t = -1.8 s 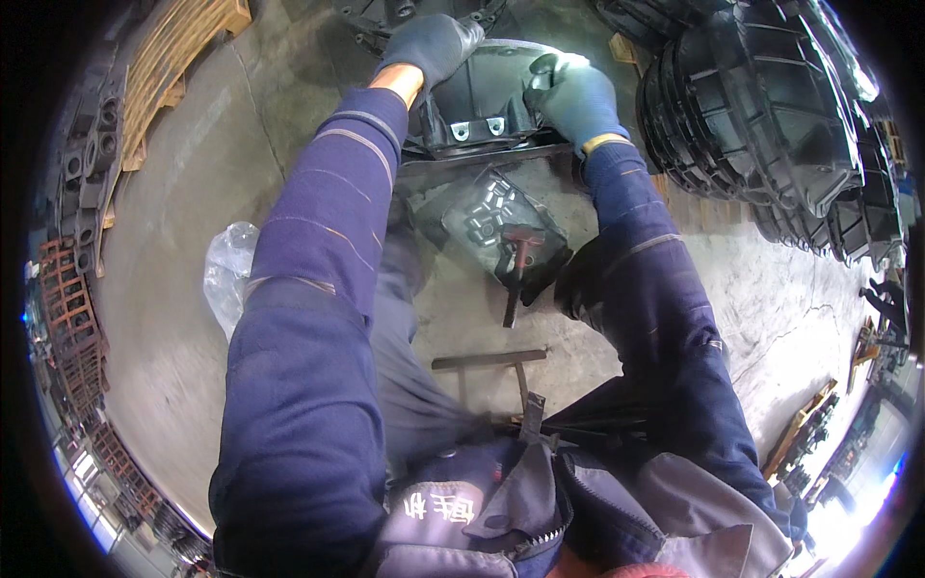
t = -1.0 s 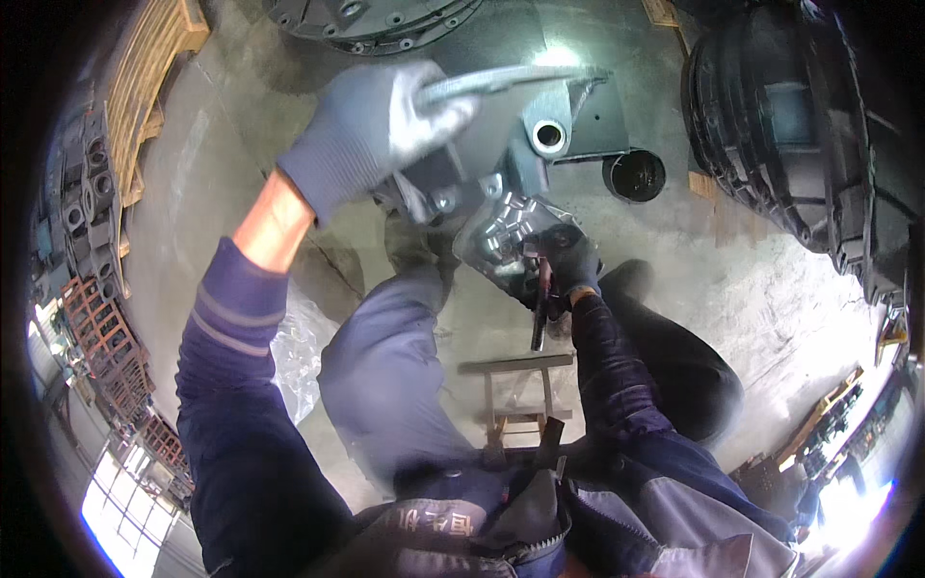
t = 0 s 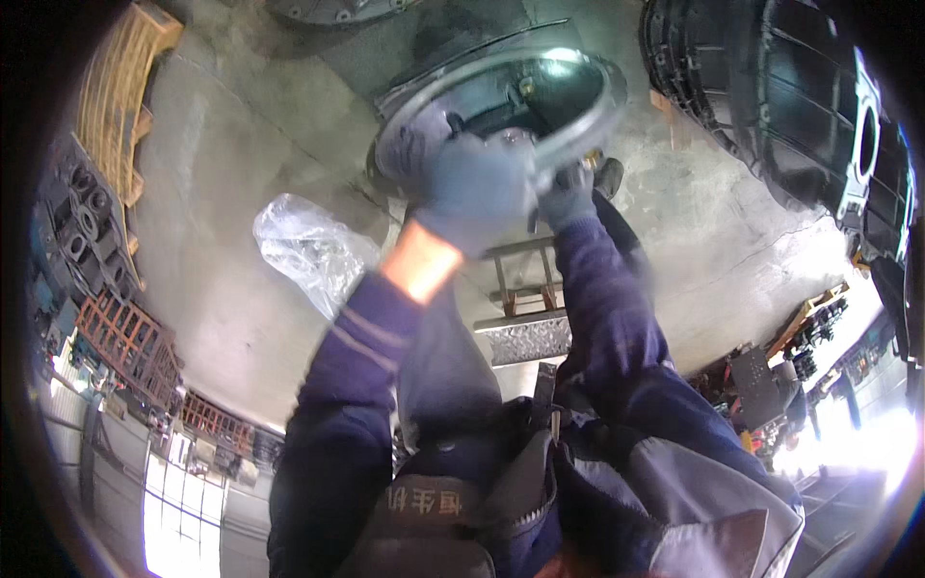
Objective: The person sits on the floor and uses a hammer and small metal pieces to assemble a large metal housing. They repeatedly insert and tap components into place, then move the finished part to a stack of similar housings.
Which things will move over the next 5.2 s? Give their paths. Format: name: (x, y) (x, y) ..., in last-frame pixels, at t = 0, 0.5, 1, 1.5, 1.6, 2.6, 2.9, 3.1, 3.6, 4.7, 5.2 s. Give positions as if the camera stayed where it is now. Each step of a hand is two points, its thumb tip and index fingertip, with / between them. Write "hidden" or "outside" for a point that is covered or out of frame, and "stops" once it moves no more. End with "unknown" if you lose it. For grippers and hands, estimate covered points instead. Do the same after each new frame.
gray metal bell housing: (499, 123) (597, 264) (691, 338) (762, 399) (771, 410) (860, 335) (888, 319) (901, 309) hidden hidden hidden
left hand: (542, 177)/(517, 158) (641, 387)/(636, 360) (695, 429)/(690, 410) (763, 463)/(765, 447) (773, 471)/(774, 456) (878, 365)/(879, 350) (899, 339)/(900, 327) (910, 328)/(909, 315) unknown
right hand: (529, 169)/(533, 147) (614, 297)/(616, 281) (682, 352)/(682, 337) (742, 407)/(745, 402) (751, 417)/(754, 413) (842, 342)/(846, 332) (875, 328)/(876, 313) (888, 316)/(886, 299) unknown

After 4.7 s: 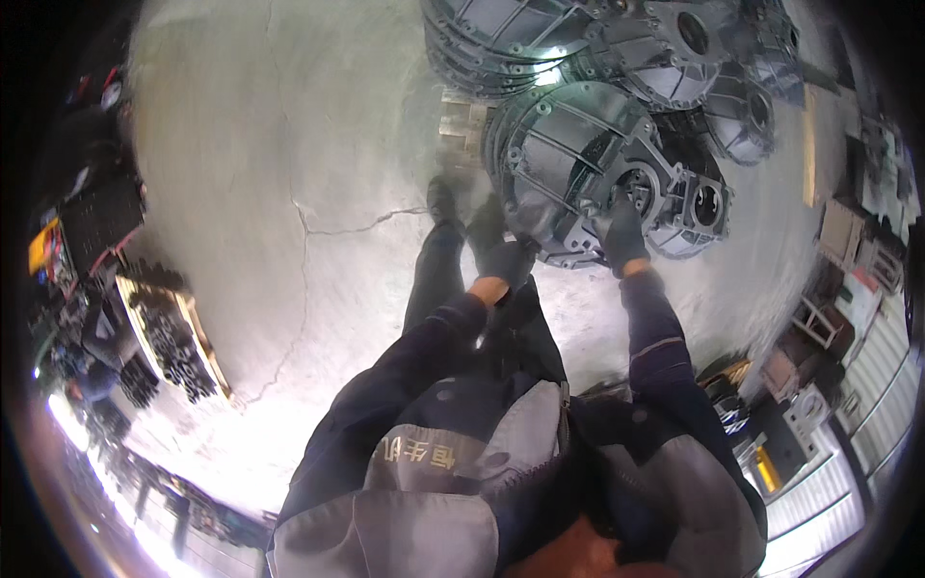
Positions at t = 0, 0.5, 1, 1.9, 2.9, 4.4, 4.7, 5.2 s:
left hand: (530, 256)/(528, 253) (547, 235)/(542, 228) (553, 239)/(549, 242) (395, 296)/(395, 307) (326, 365)/(335, 371) (183, 175)/(184, 183) (185, 121)/(183, 132) unknown
right hand: (583, 201)/(594, 192) (560, 184)/(580, 167) (561, 196)/(578, 180) (601, 261)/(613, 254) (553, 291)/(550, 300) outside outside outside

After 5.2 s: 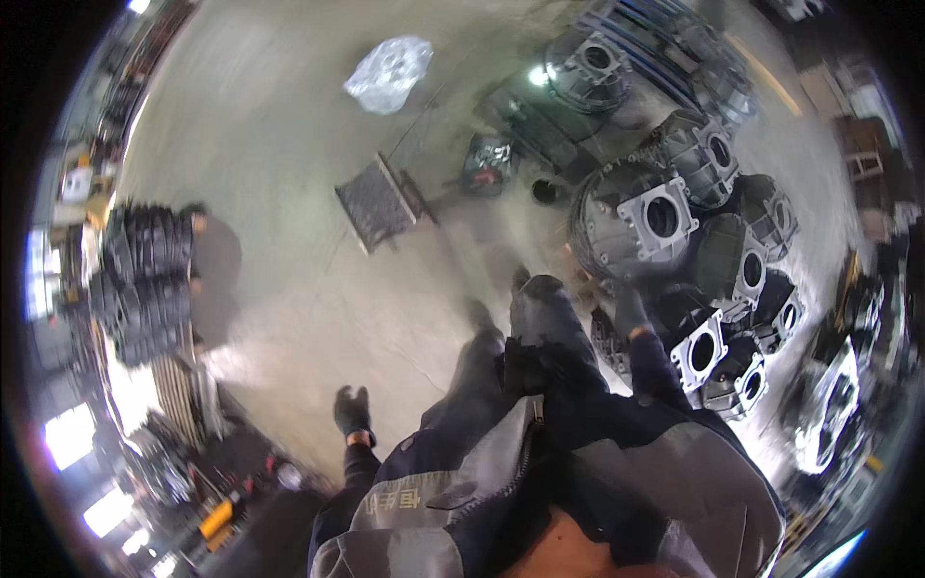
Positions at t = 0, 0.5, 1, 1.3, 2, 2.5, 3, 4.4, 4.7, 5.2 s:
gray metal bell housing: (588, 69) (588, 69) (588, 69) (589, 69) (565, 82) (540, 124) (545, 118) (521, 113) (525, 117) (536, 120)
left hand: (362, 388)/(349, 390) (350, 233)/(340, 247) (358, 110)/(352, 114) (329, 68)/(325, 68) (569, 41)/(568, 51) (545, 104)/(538, 101) (552, 100)/(547, 95) (558, 75)/(556, 78) stops
right hand: (598, 290)/(601, 284) (617, 167)/(613, 157) (609, 70)/(603, 73) (610, 64)/(603, 65) (583, 101)/(578, 101) (521, 125)/(531, 132) (526, 126)/(533, 129) (501, 171)/(502, 173) (498, 168)/(504, 169) (494, 165)/(497, 168)

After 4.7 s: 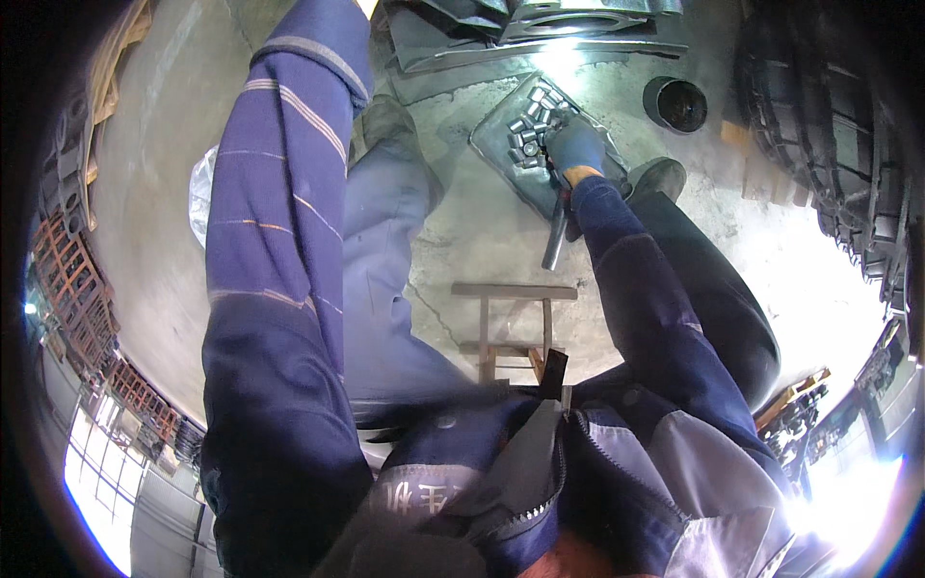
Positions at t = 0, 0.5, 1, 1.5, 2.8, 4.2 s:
gray metal bell housing: (528, 20) (552, 2) outside outside outside (487, 11)
small metal bushing: hidden hidden hidden (727, 66) (744, 58) (665, 100)
left hand: outside outside outside (699, 39)/(694, 17) (703, 37)/outside outside
right hand: (554, 128)/(556, 116) (538, 128)/(543, 124) (558, 104)/(566, 103) (713, 88)/(739, 44) (759, 86)/(746, 11) (664, 100)/(671, 94)

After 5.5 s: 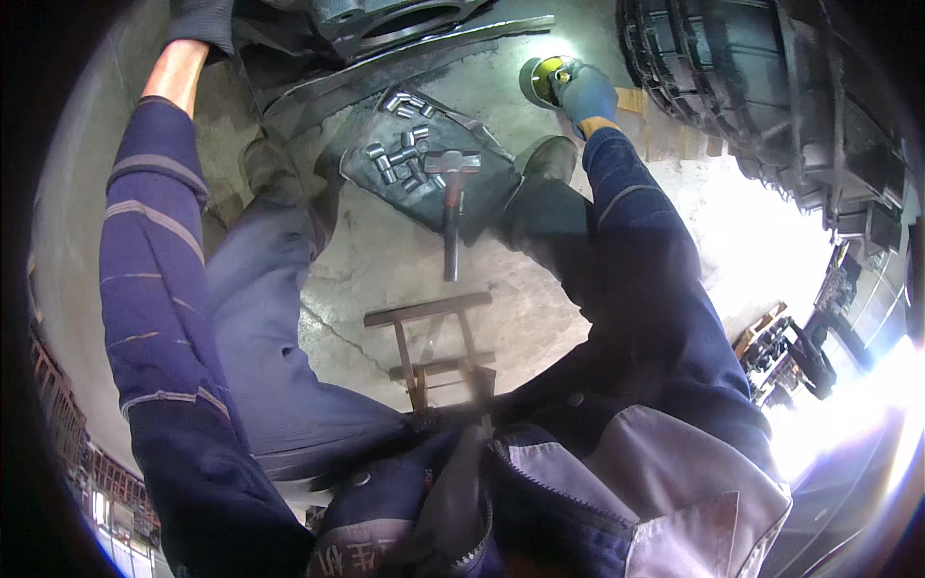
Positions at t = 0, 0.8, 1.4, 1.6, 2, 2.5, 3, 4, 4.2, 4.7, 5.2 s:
gray metal bell housing: (361, 23) (343, 27) outside outside outside outside outside outside outside outside outside
red-handled hammer: (452, 202) (452, 202) (452, 202) (452, 202) (452, 202) (452, 202) (452, 202) (450, 199) (458, 191) (495, 14) outside
small metal bushing: (561, 75) (548, 76) outside outside outside outside outside outside stops
right hand: (562, 73)/(567, 69) (547, 76)/(555, 71) outside outside outside outside outside (442, 231)/(450, 225) (443, 226)/(447, 223) (485, 149)/(483, 139) (392, 17)/outside

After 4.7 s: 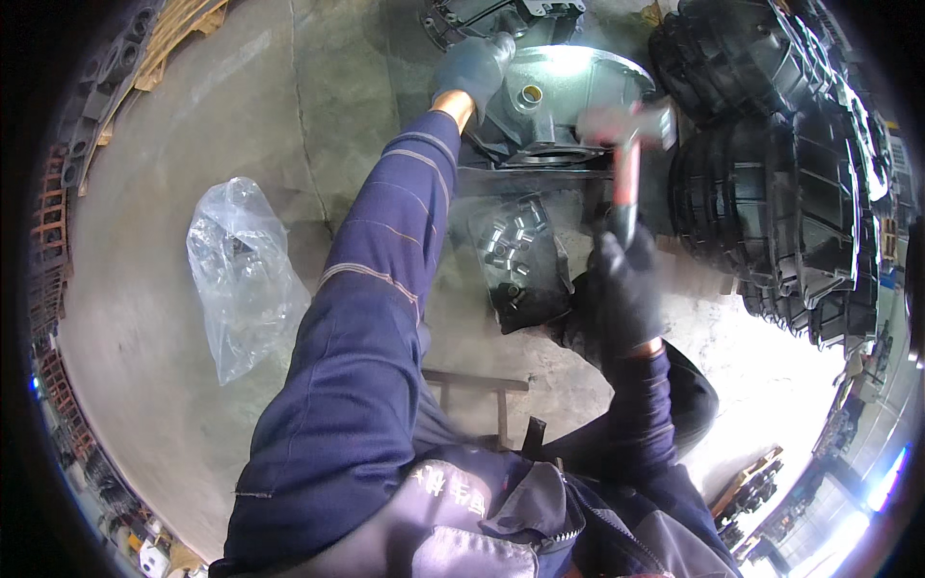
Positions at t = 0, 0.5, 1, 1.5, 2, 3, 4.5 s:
gray metal bell housing: (561, 104) (557, 107) (559, 105) (528, 146) (491, 155) (562, 101) (557, 104)
red-handled hammer: (626, 173) (589, 98) (611, 97) (562, 228) (496, 295) (506, 295) (495, 305)
left hand: (505, 38)/(491, 56) (511, 41)/(495, 60) (513, 37)/(491, 58) (497, 33)/(482, 50) (490, 28)/(473, 46) (504, 34)/(488, 57) (496, 32)/(473, 50)
right hand: (606, 235)/(600, 234) (593, 160)/(607, 159) (611, 161)/(628, 165) (546, 278)/(543, 283) (501, 332)/(504, 337) (595, 142)/(590, 156) (493, 317)/(505, 304)

